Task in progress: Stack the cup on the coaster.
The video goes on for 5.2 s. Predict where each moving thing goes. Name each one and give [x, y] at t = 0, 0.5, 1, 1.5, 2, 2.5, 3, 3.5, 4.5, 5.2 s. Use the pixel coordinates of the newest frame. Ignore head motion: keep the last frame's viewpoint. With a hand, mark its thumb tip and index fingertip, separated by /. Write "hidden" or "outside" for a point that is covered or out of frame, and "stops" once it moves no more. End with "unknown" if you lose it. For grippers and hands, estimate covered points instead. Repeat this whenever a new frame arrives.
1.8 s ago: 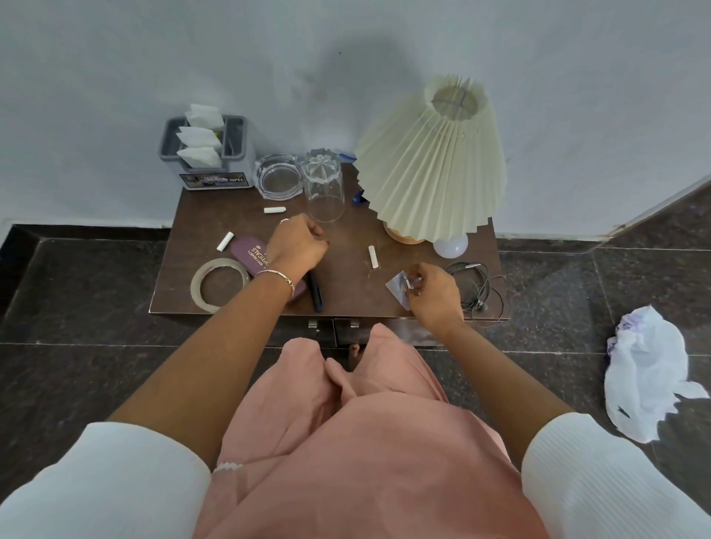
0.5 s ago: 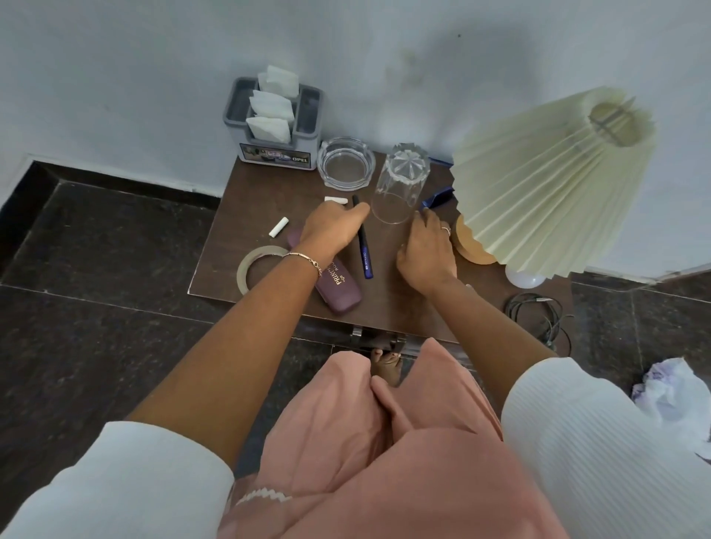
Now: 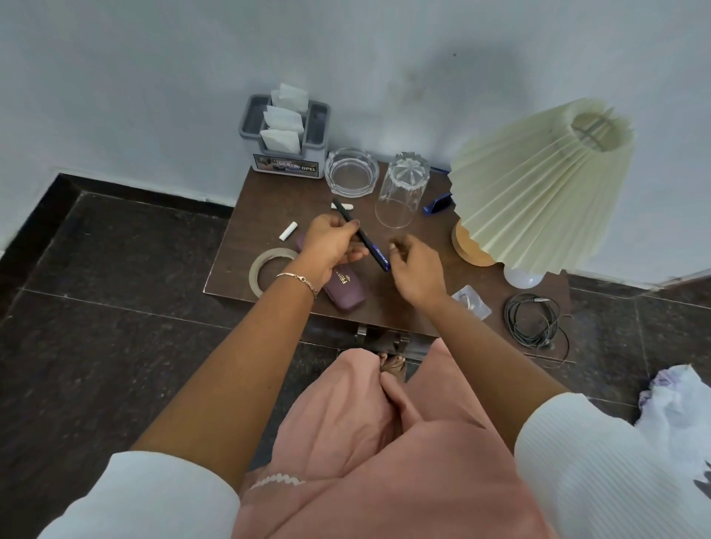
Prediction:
black pen with blue clip: [361, 236] [362, 238] [362, 229] [372, 230] [364, 250] [366, 256] stops
clear drinking glass: [402, 190] [402, 190] [402, 190] [402, 190] [402, 190] [408, 184] [367, 172] [381, 127] [368, 148] [371, 154]
left hand: [356, 222]/[350, 225] [360, 227]/[349, 227] [345, 211]/[334, 213] [352, 216]/[344, 202] [344, 217]/[335, 204] [417, 207]/[407, 154] [385, 185]/[341, 145] [378, 171]/[344, 126] [358, 203]/[347, 181] [321, 190]/[322, 171]
right hand: [394, 245]/[393, 245] [375, 252]/[372, 251] [378, 237]/[376, 236] [384, 247]/[386, 251] [381, 258]/[381, 250] [378, 242]/[394, 230] [402, 184]/[364, 203] [355, 118]/[371, 124] [347, 168]/[383, 134] [354, 189]/[393, 164]

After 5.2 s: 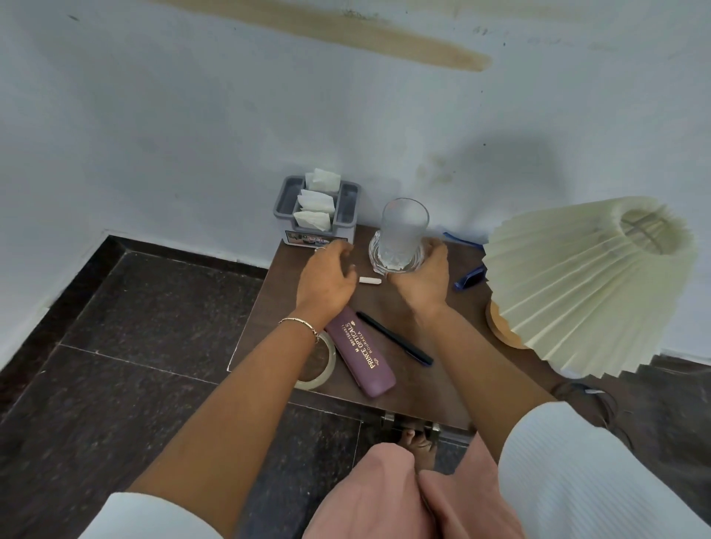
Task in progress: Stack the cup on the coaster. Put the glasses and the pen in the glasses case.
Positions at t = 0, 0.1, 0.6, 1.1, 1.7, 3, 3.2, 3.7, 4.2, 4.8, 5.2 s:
black pen with blue clip: [394, 338] [394, 338] [394, 338] [394, 338] [394, 338] hidden hidden hidden [398, 374] [413, 371] [413, 371]
purple glasses case: [359, 350] [359, 350] [359, 350] [359, 350] [362, 342] [360, 318] [363, 315] [350, 327] [344, 357] [367, 339] [367, 339]
blue sunglasses: [470, 278] [470, 278] [470, 278] [477, 280] [475, 315] [465, 331] [465, 331] [465, 331] [465, 331] [465, 331] [461, 320]
left hand: [350, 268]/[351, 248] [342, 271]/[345, 252] [385, 311]/[382, 288] [363, 302]/[354, 284] [385, 354]/[345, 328] [358, 326]/[349, 305] [357, 325]/[350, 305] [315, 313]/[326, 314] [323, 337]/[330, 339] [341, 324]/[330, 310] [334, 326]/[321, 307]
right hand: [384, 267]/[422, 241] [386, 281]/[423, 255] [451, 323]/[466, 280] [461, 304]/[454, 285] [434, 328]/[422, 312] [352, 321]/[361, 317] [357, 320]/[366, 315] [385, 317]/[369, 315] [395, 348]/[401, 332] [421, 330]/[426, 320] [445, 326]/[443, 312]

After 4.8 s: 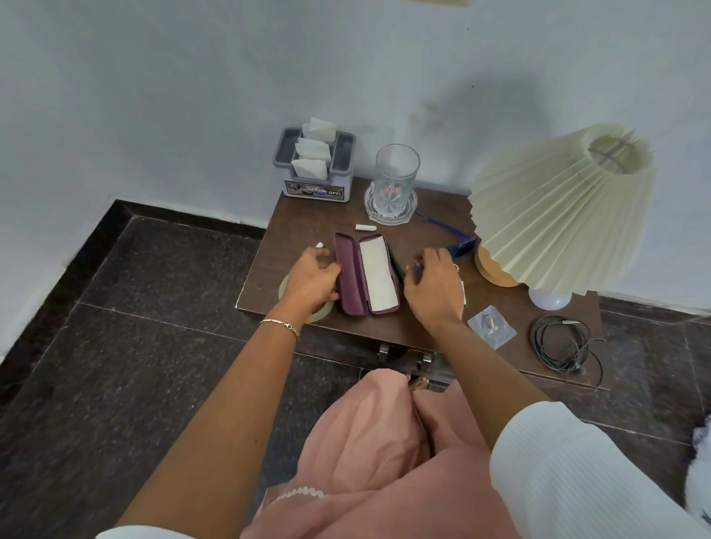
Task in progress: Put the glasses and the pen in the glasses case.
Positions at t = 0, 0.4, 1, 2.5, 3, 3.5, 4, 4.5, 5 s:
blue sunglasses: [455, 250] [446, 251] [406, 257] [391, 270] [366, 267] [363, 280] [365, 278] hidden hidden
left hand: [338, 263]/[328, 252] [332, 265]/[319, 249] [374, 274]/[334, 227] [345, 268]/[325, 273] [341, 265]/[324, 281] [337, 256]/[318, 274] [336, 254]/[332, 262] [363, 288]/[357, 259] [365, 286]/[356, 258]
right hand: [412, 269]/[417, 260] [435, 266]/[434, 253] [416, 270]/[410, 254] [374, 267]/[385, 237] [359, 253]/[372, 255] [354, 257]/[379, 249] [373, 282]/[377, 262] [367, 280]/[372, 264] [366, 280]/[373, 266]

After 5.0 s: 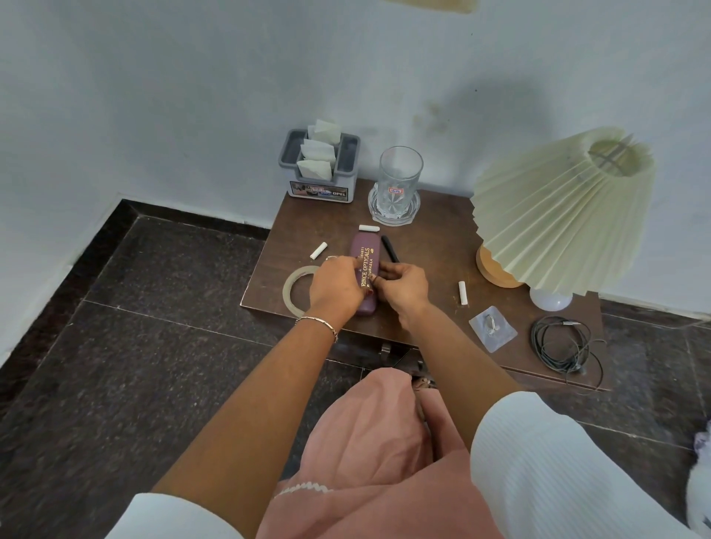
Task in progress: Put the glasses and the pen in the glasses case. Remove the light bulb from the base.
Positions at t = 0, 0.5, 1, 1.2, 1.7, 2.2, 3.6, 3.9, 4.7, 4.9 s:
purple glasses case: [364, 270] [362, 271] [365, 266] [360, 255] [361, 265] stops
white light bulb: [551, 298] [551, 298] [551, 298] [551, 298] [551, 298] [551, 298] [556, 291] [552, 293] [504, 297] [472, 293]
left hand: [368, 285]/[359, 257] [374, 285]/[357, 260] [370, 280]/[358, 253] [394, 281]/[390, 253] [479, 328]/[478, 306] [492, 334]/[491, 308] [536, 320]/[535, 292] [535, 319]/[531, 298] [518, 323]/[494, 287] [482, 318]/[464, 283]
right hand: [369, 280]/[376, 266] [370, 279]/[375, 271] [392, 280]/[388, 270] [424, 286]/[419, 275] [548, 325]/[560, 324] [528, 342]/[543, 332] [547, 301]/[574, 281] [545, 304]/[570, 291] [536, 315]/[526, 304] [500, 311]/[491, 298]

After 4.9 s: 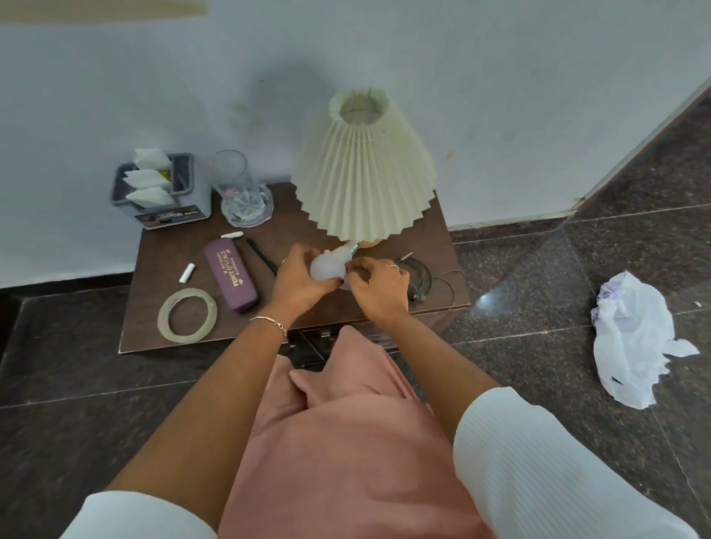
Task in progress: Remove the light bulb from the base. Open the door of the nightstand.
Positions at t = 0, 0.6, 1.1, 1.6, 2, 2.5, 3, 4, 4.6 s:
white light bulb: [331, 263] [286, 253] [283, 233] [261, 232] stops
brown wooden cabinet door: [372, 333] [372, 333] [372, 333] [372, 333] [372, 333] [382, 339] [416, 365] [460, 366] [477, 379]
left hand: [343, 282]/[318, 257] [300, 264]/[272, 252] [286, 236]/[268, 233] [269, 297]/[264, 302] [301, 372]/[294, 337] [317, 376]/[301, 348] [369, 420]/[352, 429] [500, 433]/[485, 392] [351, 399]/[329, 367]
right hand: [353, 271]/[348, 262] [299, 266]/[298, 246] [288, 243]/[296, 222] [312, 314]/[316, 296] [321, 355]/[335, 339] [323, 373]/[332, 350] [383, 421]/[378, 425] [521, 446]/[523, 446] [395, 398]/[395, 360]

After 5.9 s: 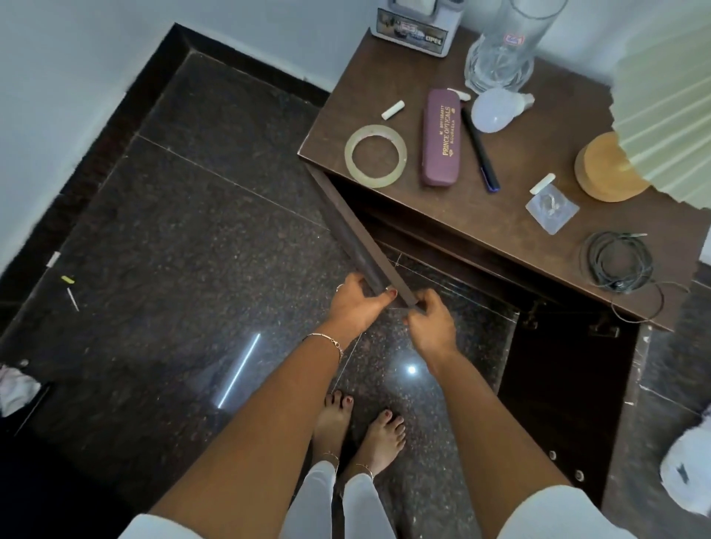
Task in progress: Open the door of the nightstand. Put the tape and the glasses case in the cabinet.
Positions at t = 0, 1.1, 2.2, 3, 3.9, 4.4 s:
purple glasses case: [441, 138] [441, 138] [441, 138] [436, 134] [384, 255] [406, 218]
brown wooden cabinet door: [358, 239] [277, 235] [260, 252] stops
roll of clear tape: [375, 156] [375, 156] [375, 156] [378, 164] [332, 252] [371, 209]
left hand: [395, 291]/[369, 276] [217, 294]/[222, 280] [391, 158]/[367, 125] [354, 167]/[341, 154] [312, 249]/[310, 250] [360, 212]/[352, 207]
right hand: [410, 313]/[407, 299] [217, 325]/[214, 329] [445, 168]/[468, 146] [418, 152]/[449, 147] [378, 277]/[392, 254] [399, 230]/[405, 222]

